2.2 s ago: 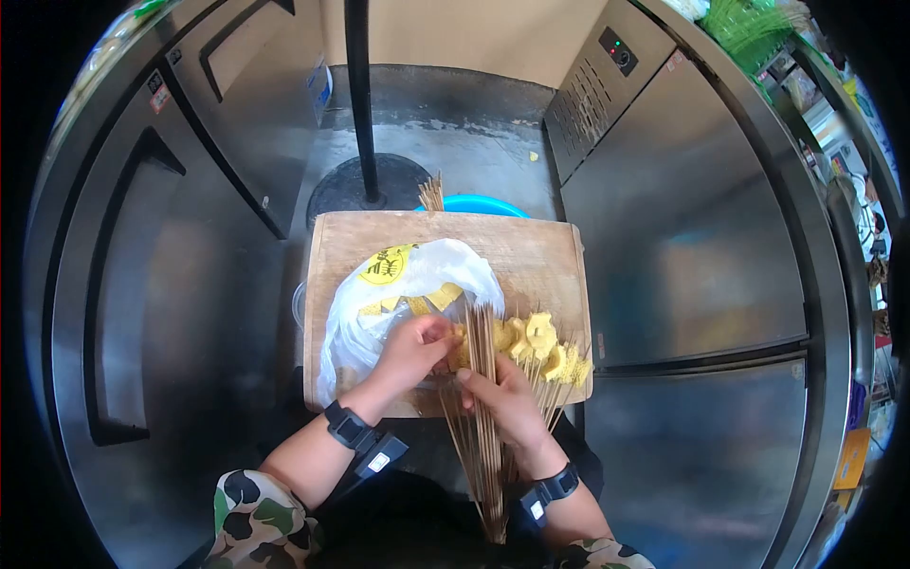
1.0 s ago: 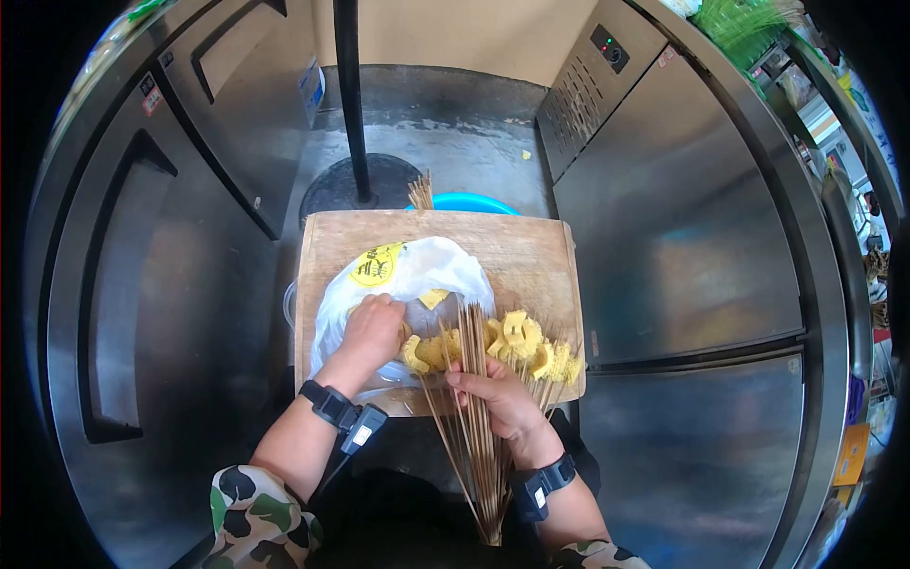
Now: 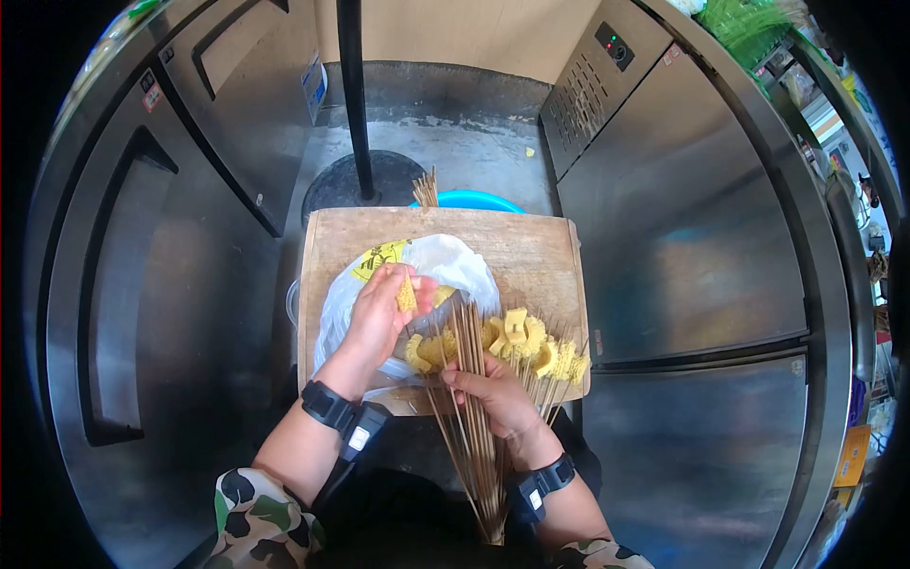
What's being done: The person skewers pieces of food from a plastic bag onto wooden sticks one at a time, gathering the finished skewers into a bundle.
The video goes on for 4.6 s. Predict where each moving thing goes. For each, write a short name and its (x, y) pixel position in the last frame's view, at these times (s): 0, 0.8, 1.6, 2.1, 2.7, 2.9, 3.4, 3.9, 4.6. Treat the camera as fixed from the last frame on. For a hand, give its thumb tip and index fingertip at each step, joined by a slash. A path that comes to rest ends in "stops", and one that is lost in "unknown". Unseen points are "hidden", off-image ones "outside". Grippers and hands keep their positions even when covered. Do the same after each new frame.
yellow food piece: (407, 294) (421, 291) (428, 324) (441, 356) (441, 357) (441, 357) hidden hidden hidden
left hand: (403, 269)/(414, 276) (430, 297)/(436, 282) (423, 303)/(438, 303) (443, 335)/(448, 339) (417, 312)/(433, 297) (421, 305)/(421, 294) (408, 267)/(418, 283) (421, 289)/(434, 279) (437, 309)/(441, 293)
right hand: (449, 375)/(449, 368) (444, 374)/(446, 370) (445, 376)/(446, 372) (451, 369)/(450, 358) (471, 373)/(467, 369) (466, 373)/(463, 369) (447, 370)/(450, 365) stops

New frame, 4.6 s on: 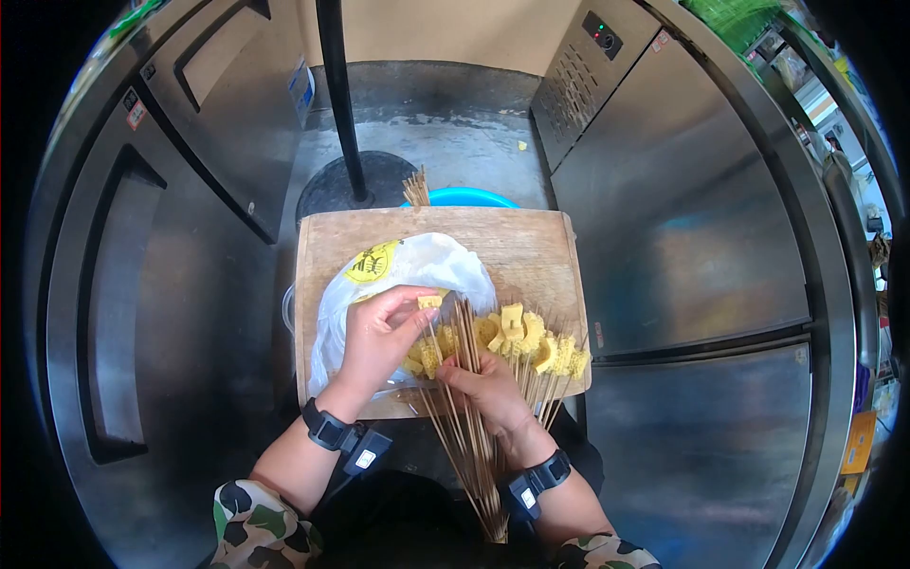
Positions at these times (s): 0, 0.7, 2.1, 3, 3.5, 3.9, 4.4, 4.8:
yellow food piece: (429, 303) (444, 346) hidden hidden hidden hidden hidden hidden
yellow food piece: (357, 307) (357, 307) (372, 297) (393, 280) (408, 298) (423, 322) (418, 332) (435, 354)
left hand: (430, 311)/(433, 295) (436, 326)/(441, 324) (374, 298)/(370, 294) (395, 279)/(404, 265) (412, 294)/(419, 277) (424, 321)/(434, 309) (413, 311)/(424, 308) (438, 341)/(441, 341)
right hand: (441, 368)/(446, 369) (442, 369)/(447, 366) (442, 381)/(447, 368) (438, 379)/(446, 369) (435, 381)/(446, 367) (437, 377)/(448, 364) (436, 378)/(447, 364) (442, 369)/(445, 347)

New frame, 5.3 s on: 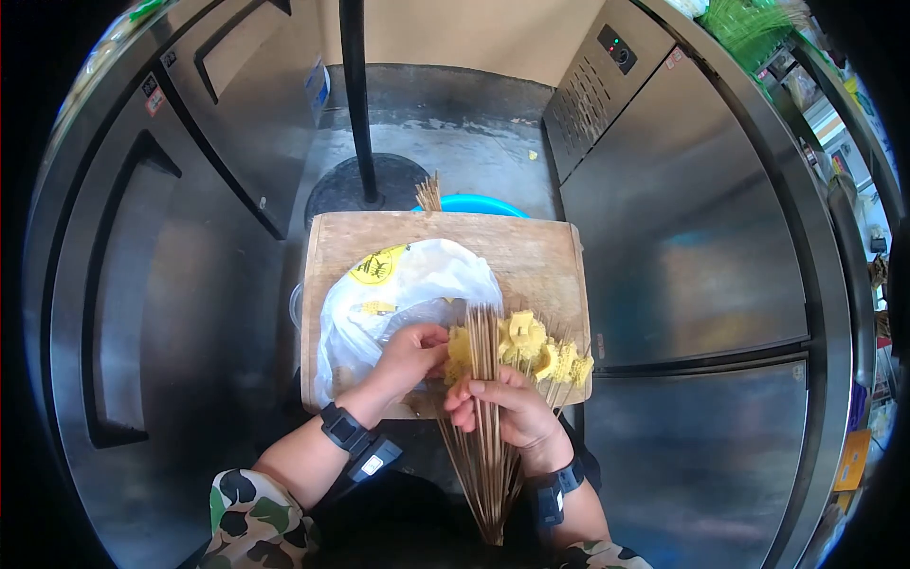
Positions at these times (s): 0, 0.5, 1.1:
bundle of wooden skewers: (486, 407) (470, 408) (464, 406)
yellow food piece: (456, 356) (410, 373) (410, 373)
left hand: (451, 345)/(455, 344) (374, 308)/(380, 293) (380, 321)/(387, 300)
right hand: (472, 382)/(461, 391) (446, 384)/(429, 372) (446, 389)/(432, 386)

